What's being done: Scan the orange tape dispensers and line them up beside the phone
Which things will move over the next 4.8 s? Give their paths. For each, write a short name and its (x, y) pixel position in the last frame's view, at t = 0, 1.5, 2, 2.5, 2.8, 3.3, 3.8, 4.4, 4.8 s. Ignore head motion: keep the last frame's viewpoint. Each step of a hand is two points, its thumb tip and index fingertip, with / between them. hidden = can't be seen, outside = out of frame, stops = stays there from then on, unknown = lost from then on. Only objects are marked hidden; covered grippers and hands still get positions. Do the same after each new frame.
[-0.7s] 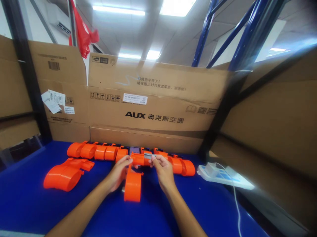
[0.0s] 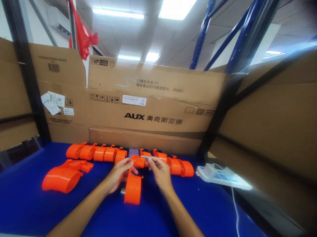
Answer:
orange tape dispenser: (133, 183) (134, 185) (132, 182) (130, 179) (128, 178) (136, 189) (132, 192) stops
silver metal blade: (147, 157) (138, 157) (136, 155) (133, 154) (132, 153) (138, 159) (133, 161) stops
black plastic clip: hidden hidden hidden (129, 178) (146, 159) (140, 163) (133, 165) stops
right hand: (149, 159)/(147, 160) (146, 163)/(143, 158) (124, 189)/(119, 177) (131, 183)/(129, 179) (146, 163)/(145, 155) (144, 167)/(141, 159) (153, 166)/(147, 160) (154, 173)/(152, 168) (153, 177)/(149, 170)

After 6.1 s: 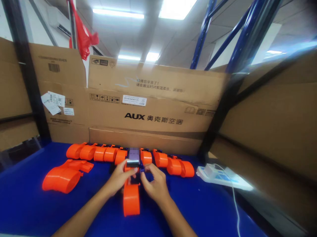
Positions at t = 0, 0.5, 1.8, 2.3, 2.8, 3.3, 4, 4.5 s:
orange tape dispenser: (131, 194) (131, 194) (130, 205) (129, 200) (128, 189) (130, 196) (129, 185) (138, 175)
small blue plastic piece: (142, 170) (139, 173) (141, 177) (138, 172) (131, 161) (137, 168) (130, 159) (131, 161)
left hand: (137, 167)/(136, 165) (137, 169)/(136, 165) (140, 182)/(139, 160) (140, 174)/(141, 162) (132, 160)/(133, 155) (136, 165)/(140, 162) (129, 158)/(133, 155) (132, 162)/(130, 153)
right hand: (144, 171)/(144, 174) (141, 173)/(143, 177) (145, 168)/(140, 163) (141, 168)/(144, 167) (149, 170)/(150, 167) (151, 172)/(149, 170) (144, 163)/(142, 156) (142, 168)/(142, 158)

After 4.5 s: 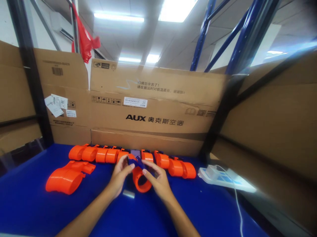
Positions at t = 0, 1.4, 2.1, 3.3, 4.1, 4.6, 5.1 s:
orange tape dispenser: (140, 176) (131, 163) (131, 164) (156, 168) (204, 164) (197, 168) (198, 170)
dark blue plastic cover: (141, 164) (142, 170) (142, 170) hidden hidden hidden hidden
left hand: (134, 163)/(132, 155) (133, 166)/(132, 153) (135, 165)/(131, 156) (134, 162)/(134, 167) (137, 166)/(135, 170) (137, 168)/(137, 170) (136, 171)/(136, 172)
right hand: (144, 169)/(143, 160) (141, 177)/(143, 161) (142, 177)/(144, 160) (167, 158)/(165, 153) (197, 158)/(206, 162) (193, 161)/(199, 166) (197, 159)/(202, 158)

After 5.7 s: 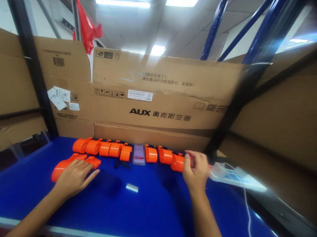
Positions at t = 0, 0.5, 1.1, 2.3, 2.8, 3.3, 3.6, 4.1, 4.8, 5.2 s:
orange tape dispenser: (82, 165) (130, 167) (137, 181) (133, 181) (134, 183) (135, 186) (138, 184) (138, 185) (121, 167) (122, 169)
silver metal blade: (132, 188) (132, 188) hidden (156, 158) (155, 159) (153, 162) (151, 157) (143, 156) (125, 144) (128, 144)
left hand: (96, 172)/(94, 169) (138, 197)/(140, 183) (147, 164)/(149, 164) (137, 160)/(137, 153) (137, 160)/(136, 153) (139, 163)/(138, 156) (139, 162)/(137, 154) (139, 163)/(137, 155) (120, 146)/(119, 145) (122, 148)/(121, 145)
right hand: (188, 155)/(186, 152) (149, 158)/(144, 153) (150, 156)/(147, 154) (155, 158)/(153, 157) (155, 159)/(152, 161) (152, 162)/(149, 161) (155, 159)/(154, 154) (153, 162)/(149, 158) (167, 164)/(168, 172) (157, 169)/(157, 177)

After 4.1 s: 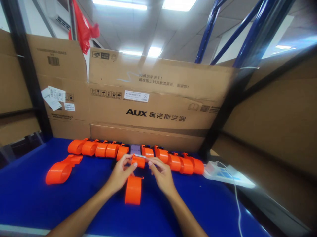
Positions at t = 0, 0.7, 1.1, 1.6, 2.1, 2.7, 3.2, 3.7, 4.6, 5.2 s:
orange tape dispenser: (134, 184) (117, 167) (118, 169) (117, 168) (118, 169) (125, 176) (124, 175) (135, 185) (132, 190) (132, 188)
silver metal blade: (140, 156) (122, 144) (124, 144) (122, 143) (123, 144) (130, 150) (130, 149) (138, 156) (138, 160) (133, 157)
black plastic clip: hidden hidden hidden hidden hidden hidden (143, 166) (140, 161) (137, 164) (133, 161)
left hand: (136, 162)/(134, 155) (117, 146)/(116, 145) (119, 148)/(118, 146) (117, 147)/(116, 144) (119, 148)/(117, 145) (126, 154)/(124, 148) (125, 153)/(123, 147) (137, 165)/(135, 155) (139, 170)/(138, 157) (137, 164)/(135, 157)
right hand: (149, 161)/(146, 158) (163, 163)/(164, 171) (153, 169)/(153, 176) (150, 178)/(146, 175) (133, 179)/(130, 168) (132, 177)/(131, 174) (141, 167)/(137, 161) (145, 166)/(141, 158) (146, 170)/(138, 160) (149, 168)/(146, 167)

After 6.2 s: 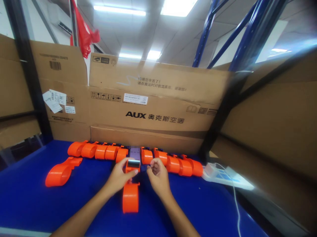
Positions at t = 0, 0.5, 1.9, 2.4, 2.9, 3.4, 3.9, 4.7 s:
orange tape dispenser: (131, 192) (131, 191) (129, 196) (129, 196) (127, 202) (130, 203) (129, 201) (116, 174)
small blue plastic piece: (151, 165) (142, 168) (140, 172) (140, 172) (142, 177) (139, 174) (139, 173) hidden
left hand: (138, 169)/(135, 161) (136, 166)/(134, 159) (138, 170)/(138, 162) (138, 170)/(138, 161) (140, 175)/(137, 158) (140, 177)/(143, 164) (140, 174)/(142, 163) (110, 149)/(121, 144)
right hand: (147, 164)/(151, 164) (143, 169)/(143, 167) (141, 175)/(144, 179) (141, 175)/(142, 178) (146, 169)/(145, 165) (142, 168)/(145, 168) (142, 167)/(144, 166) (122, 201)/(115, 190)

